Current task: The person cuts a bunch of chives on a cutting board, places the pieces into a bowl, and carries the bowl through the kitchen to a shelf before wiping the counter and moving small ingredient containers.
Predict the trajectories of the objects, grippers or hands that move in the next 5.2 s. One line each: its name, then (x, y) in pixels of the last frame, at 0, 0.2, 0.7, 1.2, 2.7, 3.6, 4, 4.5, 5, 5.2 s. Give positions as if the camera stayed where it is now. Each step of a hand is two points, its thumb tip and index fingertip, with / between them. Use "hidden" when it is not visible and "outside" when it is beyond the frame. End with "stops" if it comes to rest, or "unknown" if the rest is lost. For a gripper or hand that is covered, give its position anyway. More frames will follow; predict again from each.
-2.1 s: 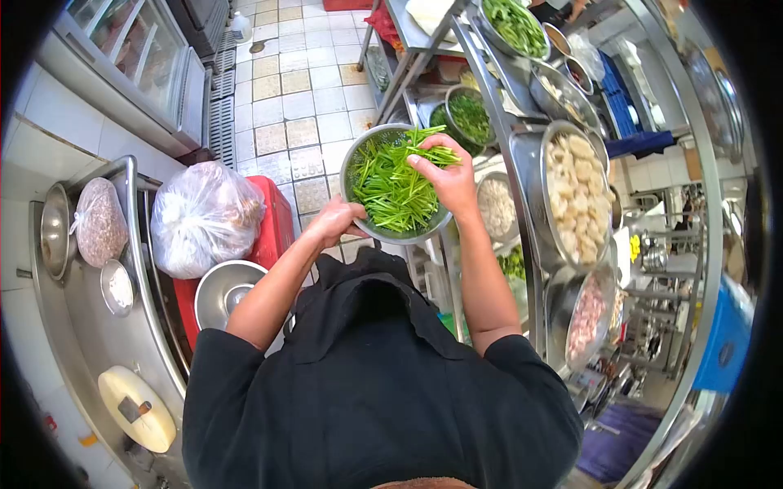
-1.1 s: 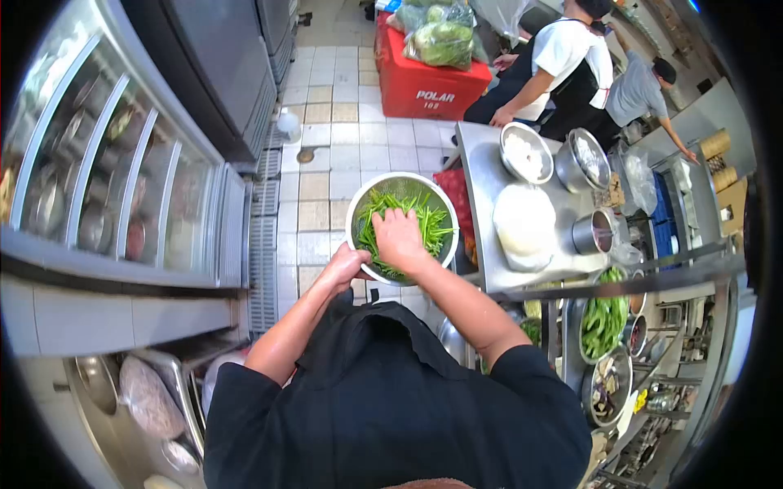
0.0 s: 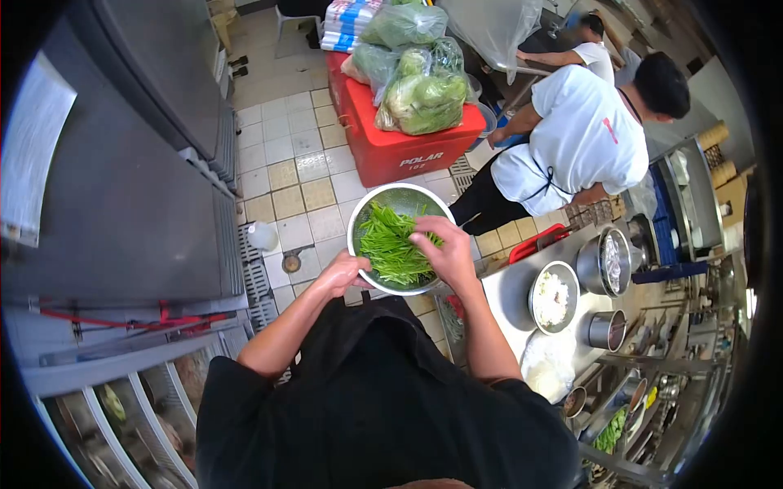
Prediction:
round steel colander bowl: (403, 238) (411, 201) (457, 132) (508, 134) (583, 188) (620, 236) (639, 259) (658, 289) (661, 320) (662, 328)
cut green chives: (396, 244) (406, 204) (454, 135) (502, 136) (580, 188) (619, 233) (638, 256) (657, 287) (661, 318) (662, 326)
left hand: (373, 267)/(379, 254) (380, 223)/(386, 215) (434, 121)/(435, 129) (387, 88)/(384, 86) (454, 138)/(443, 143) (604, 190)/(603, 193) (583, 169)/(580, 168) (642, 262)/(639, 263) (634, 258)/(631, 257) (627, 248)/(625, 246)
right hand: (417, 242)/(421, 226) (440, 202)/(444, 185) (476, 162)/(469, 159) (503, 149)/(496, 149) (575, 190)/(572, 193) (615, 226)/(612, 229) (636, 249)/(632, 253) (655, 279)/(652, 285) (660, 317)/(657, 317) (661, 325)/(658, 326)

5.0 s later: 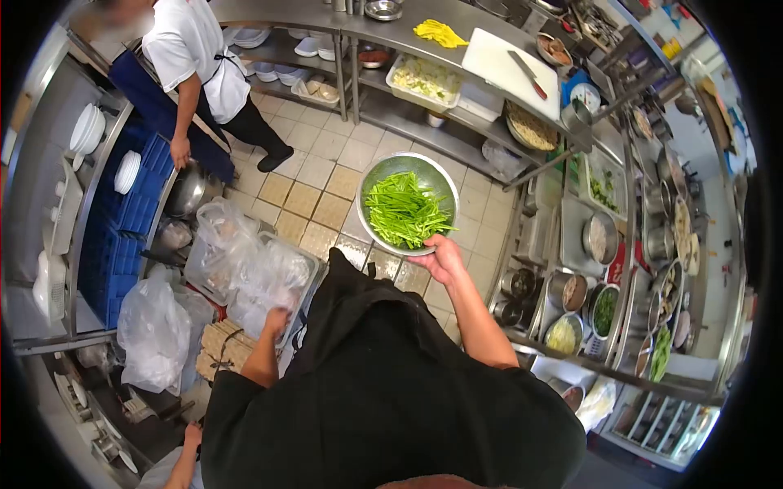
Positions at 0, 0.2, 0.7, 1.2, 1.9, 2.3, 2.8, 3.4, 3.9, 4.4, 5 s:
round steel colander bowl: (407, 203) (396, 158) (360, 82) (309, 40) (278, 7) (275, 7) outside (176, 26) (164, 41) (163, 45) (188, 30)
cut green chives: (405, 210) (394, 166) (358, 88) (310, 44) (278, 9) (273, 10) outside (178, 27) (166, 42) (163, 47) (187, 32)
left hand: (291, 310)/(291, 311) (283, 324)/(280, 327) (289, 117)/(292, 124) (293, 60)/(297, 65) (269, 29)/(270, 29) (264, 22)/(266, 24) (235, 9)/(239, 10) (182, 33)/(183, 35) (167, 50)/(168, 51) (160, 55)/(161, 57) (180, 39)/(182, 41)
right hand: (427, 238)/(417, 231) (417, 192)/(407, 186) (377, 104)/(372, 104) (333, 47)/(331, 51) (296, 9)/outside (280, 2)/outside (300, 3)/outside (297, 20)/(311, 13) (237, 2)/(246, 0) (213, 15)/(224, 7) (208, 9)/(216, 5)

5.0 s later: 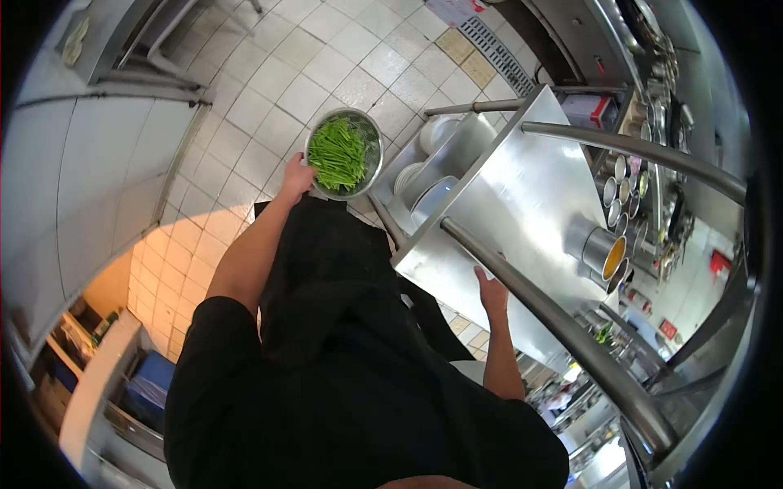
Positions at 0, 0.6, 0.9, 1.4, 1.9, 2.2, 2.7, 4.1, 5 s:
round steel colander bowl: (344, 153) (399, 108) (425, 106) (446, 125) (448, 137) stops
cut green chives: (338, 154) (394, 105) (422, 103) (443, 123) (445, 135) stops
left hand: (314, 172)/(309, 158) (371, 113)/(367, 109) (401, 107)/(399, 103) (428, 130)/(427, 124) (437, 144)/(434, 139) (425, 144)/(421, 141) (282, 110)/(275, 112) (288, 101)/(288, 102) (239, 93)/(243, 97)
right hand: (478, 270)/(495, 255) (465, 262)/(492, 250) (464, 261)/(493, 248) (469, 244)/(495, 251) (471, 244)/(495, 253) (469, 248)/(495, 248) (468, 248)/(494, 248) (465, 252)/(485, 252) (346, 105)/(347, 110)

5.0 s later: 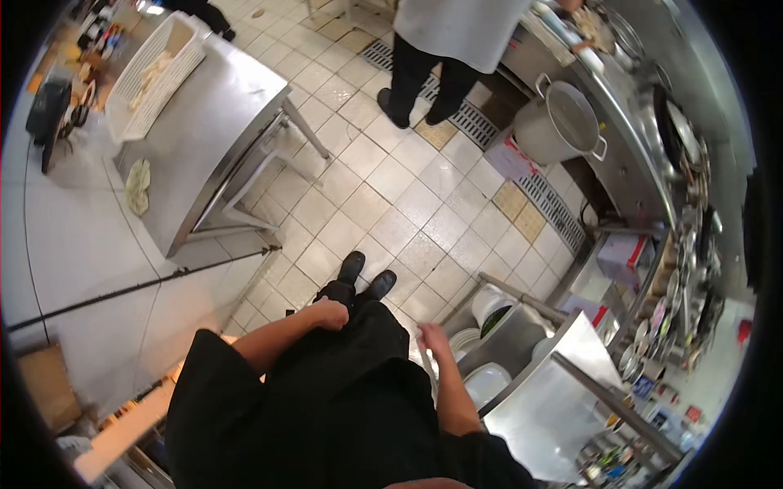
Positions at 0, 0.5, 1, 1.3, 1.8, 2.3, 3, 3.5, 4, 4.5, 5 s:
left hand: (333, 327)/(336, 327) (308, 258)/(314, 259) (311, 287)/(313, 298) (314, 285)/(311, 287) (318, 270)/(320, 275) (314, 261)/(316, 267) (323, 256)/(331, 252) (327, 260)/(328, 270) (323, 267)/(326, 271) (342, 254)/(341, 258) (350, 247)/(348, 247)
right hand: (418, 329)/(419, 330) (391, 288)/(389, 292) (466, 331)/(460, 332) (457, 355)/(453, 355) (477, 375)/(474, 372) (475, 376)/(473, 373) (474, 376)/(471, 373) (474, 376)/(471, 373) (471, 381)/(471, 375) (462, 368)/(459, 365) (381, 277)/(382, 276)

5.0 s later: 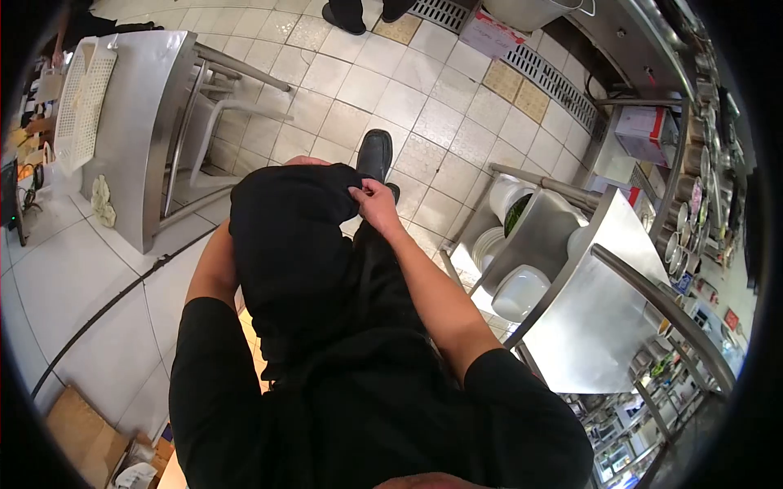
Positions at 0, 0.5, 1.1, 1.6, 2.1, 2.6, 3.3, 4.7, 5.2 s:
left hand: (316, 166)/(315, 168) (314, 168)/(312, 163) (303, 224)/(305, 218) (346, 208)/(348, 205) (319, 233)/(317, 231) (432, 331)/(432, 319) (449, 333)/(445, 322) (296, 267)/(296, 266) (260, 224)/(261, 221)
right hand: (353, 189)/(356, 188) (365, 195)/(367, 187) (441, 288)/(445, 287) (438, 336)/(443, 332) (420, 377)/(417, 373) (425, 398)/(422, 395) (467, 418)/(464, 416) (445, 317)/(446, 314) (437, 221)/(437, 221)

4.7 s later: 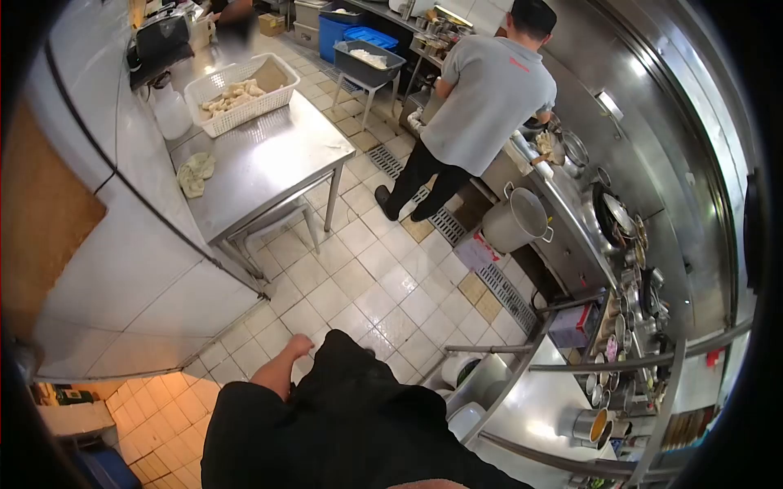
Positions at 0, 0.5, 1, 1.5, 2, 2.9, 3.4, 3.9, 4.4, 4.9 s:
round steel colander bowl: (469, 370) (469, 370) (469, 370) (469, 370) (469, 370) (469, 370) (469, 370) (469, 370) (465, 373) (447, 347)
cut green chives: (469, 370) (469, 370) (469, 370) (469, 370) (469, 370) (469, 370) (469, 370) (469, 370) (464, 372) (447, 346)
left hand: (313, 347)/(310, 347) (310, 300)/(308, 299) (326, 240)/(322, 240) (340, 227)/(337, 230) (340, 214)/(337, 214) (400, 276)/(393, 277) (394, 269)/(384, 269) (371, 257)/(358, 257) (380, 262)/(369, 263) (431, 291)/(425, 289)
right hand: (427, 408)/(425, 409) (438, 339)/(436, 341) (428, 314)/(428, 318) (413, 338)/(409, 342) (429, 361)/(423, 362) (434, 355)/(434, 349) (435, 372)/(432, 377) (424, 371)/(414, 378) (454, 380)/(453, 381) (426, 356)/(425, 356)

